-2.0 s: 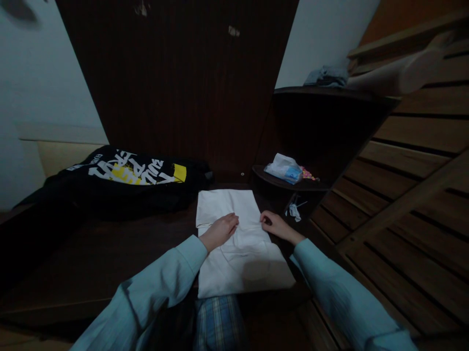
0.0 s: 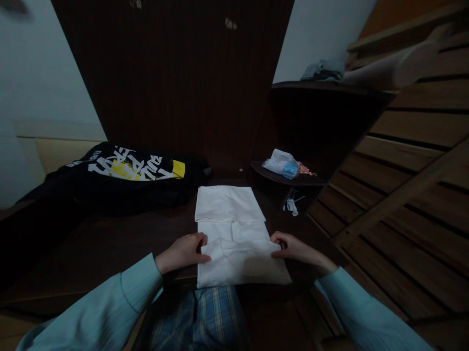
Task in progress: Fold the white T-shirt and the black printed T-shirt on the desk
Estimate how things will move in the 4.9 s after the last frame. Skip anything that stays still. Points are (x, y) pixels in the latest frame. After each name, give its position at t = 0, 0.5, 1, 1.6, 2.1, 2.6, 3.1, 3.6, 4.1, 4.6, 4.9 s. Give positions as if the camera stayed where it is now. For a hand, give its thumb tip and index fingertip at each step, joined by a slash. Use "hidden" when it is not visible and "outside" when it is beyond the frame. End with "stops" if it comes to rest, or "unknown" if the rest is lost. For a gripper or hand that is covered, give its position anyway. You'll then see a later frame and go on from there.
white T-shirt: (235, 235) (237, 217) (231, 209) (231, 208) (228, 209) (230, 208) (229, 211) (229, 218) (230, 230) stops
left hand: (209, 259)/(205, 249) (210, 189)/(209, 189) (203, 193)/(203, 184) (200, 198)/(196, 187) (207, 224)/(211, 214) (205, 220)/(205, 219) (203, 224)/(205, 225) (202, 230)/(199, 239) (197, 229)/(189, 245) (206, 206)/(206, 201) (201, 202)/(205, 193)
right hand: (271, 255)/(273, 247) (266, 196)/(265, 188) (249, 194)/(250, 189) (255, 200)/(256, 199) (261, 216)/(263, 212) (266, 219)/(269, 214) (261, 223)/(260, 219) (263, 228)/(267, 237) (270, 230)/(274, 238) (255, 206)/(254, 202) (259, 199)/(257, 198)

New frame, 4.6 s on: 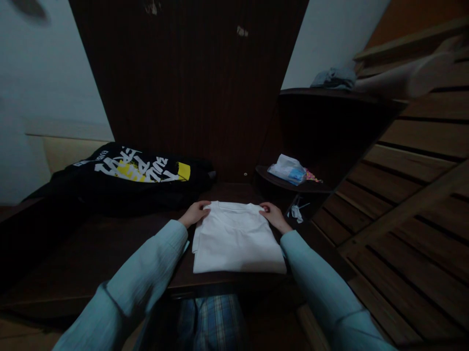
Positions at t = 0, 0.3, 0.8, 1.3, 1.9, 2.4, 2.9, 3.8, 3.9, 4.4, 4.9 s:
left hand: (211, 211)/(211, 205) (206, 206)/(210, 197) (205, 204)/(198, 192) (206, 218)/(207, 209) (206, 219)/(210, 220) (208, 257)/(208, 233) (199, 250)/(210, 240) (203, 254)/(212, 225) (202, 250)/(207, 222) (204, 255)/(206, 227) (206, 256)/(209, 230)
right hand: (260, 212)/(260, 208) (265, 205)/(263, 204) (259, 205)/(262, 201) (264, 226)/(264, 218) (260, 232)/(260, 228) (272, 251)/(272, 235) (268, 260)/(265, 248) stops

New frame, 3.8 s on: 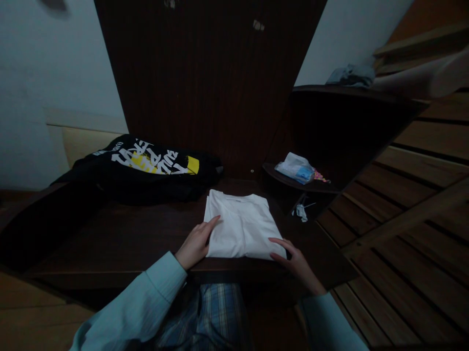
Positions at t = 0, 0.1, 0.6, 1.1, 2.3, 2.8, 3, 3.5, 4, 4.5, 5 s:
left hand: (210, 243)/(219, 217) (209, 239)/(214, 213) (211, 244)/(213, 218) (212, 245)/(216, 221) (213, 245)/(218, 241) (209, 243)/(212, 232) (206, 244)/(207, 231) (215, 244)/(212, 229) (209, 247)/(200, 239) (211, 230)/(204, 237) (209, 229)/(199, 231)
right hand: (271, 253)/(268, 241) (272, 253)/(268, 241) (272, 253)/(269, 241) (271, 252)/(268, 242) (274, 243)/(272, 239) (280, 243)/(278, 232) (290, 249)/(287, 241) (281, 247)/(281, 250) (282, 246)/(281, 249) (278, 238)/(274, 244) (280, 239)/(275, 243)

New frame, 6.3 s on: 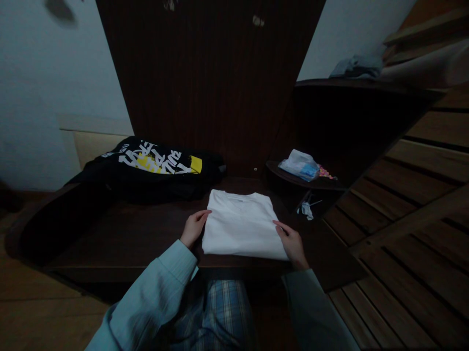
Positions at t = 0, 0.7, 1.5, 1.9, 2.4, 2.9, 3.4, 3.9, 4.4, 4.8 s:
white T-shirt: (243, 224) (244, 224) (244, 224) (244, 225) (243, 225) (243, 226) (242, 229) (242, 228) (241, 227) (240, 234)
left hand: (209, 214)/(211, 213) (208, 261)/(211, 231) (209, 247)/(207, 230) (209, 251)/(209, 232) (209, 249)/(205, 235) (207, 247)/(206, 233) (205, 245)/(205, 246) (204, 244)/(205, 238) (206, 259)/(217, 237) (203, 259)/(214, 249)
right hand: (277, 227)/(273, 223) (284, 246)/(281, 233) (289, 250)/(291, 238) (288, 252)/(286, 241) (287, 248)/(286, 236) (290, 246)/(286, 238) (282, 249)/(281, 245) (284, 246)/(285, 239) (259, 265)/(261, 236) (272, 271)/(263, 245)

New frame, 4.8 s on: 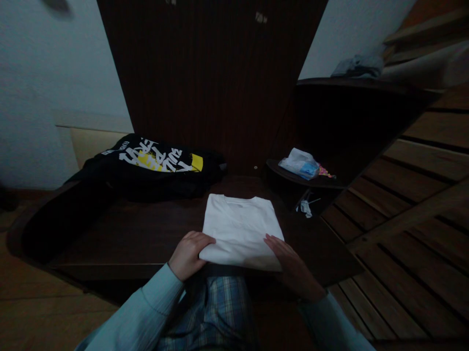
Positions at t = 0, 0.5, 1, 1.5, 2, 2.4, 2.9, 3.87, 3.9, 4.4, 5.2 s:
white T-shirt: (242, 231) (244, 239) (243, 212) (241, 206) (241, 207) (241, 209) (240, 222) (254, 229) (253, 235) (244, 226) (253, 210)
left hand: (205, 256)/(217, 246) (204, 259)/(214, 251) (208, 194)/(211, 196) (211, 204)/(207, 193) (215, 206)/(218, 200) (212, 211)/(216, 204) (201, 205)/(205, 200) (207, 195)/(204, 177) (208, 198)/(203, 178) (219, 188)/(215, 180) (242, 223)/(237, 210)
right hand: (273, 266)/(264, 242) (287, 261)/(280, 249) (281, 198)/(277, 199) (272, 207)/(270, 202) (272, 216)/(270, 204) (269, 218)/(265, 211) (264, 252)/(260, 235) (311, 210)/(310, 210) (310, 210)/(310, 212) (277, 202)/(277, 198) (253, 225)/(253, 214)

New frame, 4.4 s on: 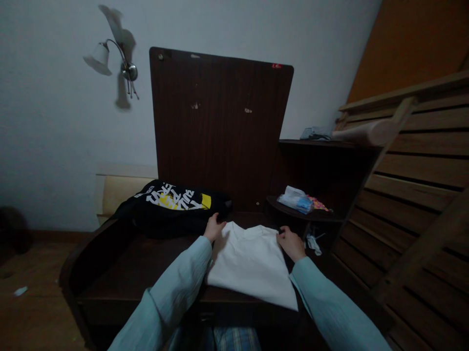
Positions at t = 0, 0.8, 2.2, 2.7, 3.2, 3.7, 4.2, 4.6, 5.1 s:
white T-shirt: (251, 261) (259, 245) (259, 226) stops
black printed T-shirt: (174, 206) (174, 206) (174, 206) (174, 206) (174, 206) (174, 206) (176, 204) (175, 208) (190, 221)
left hand: (226, 223)/(222, 216) (249, 258)/(243, 245) (201, 229)/(205, 228) (196, 228)/(199, 223) (201, 224)/(206, 217) (201, 224)/(206, 216) (192, 212)/(194, 209) (179, 211)/(175, 213) unknown
right hand: (278, 236)/(279, 233) (259, 261)/(259, 250) (261, 233)/(259, 234) stops

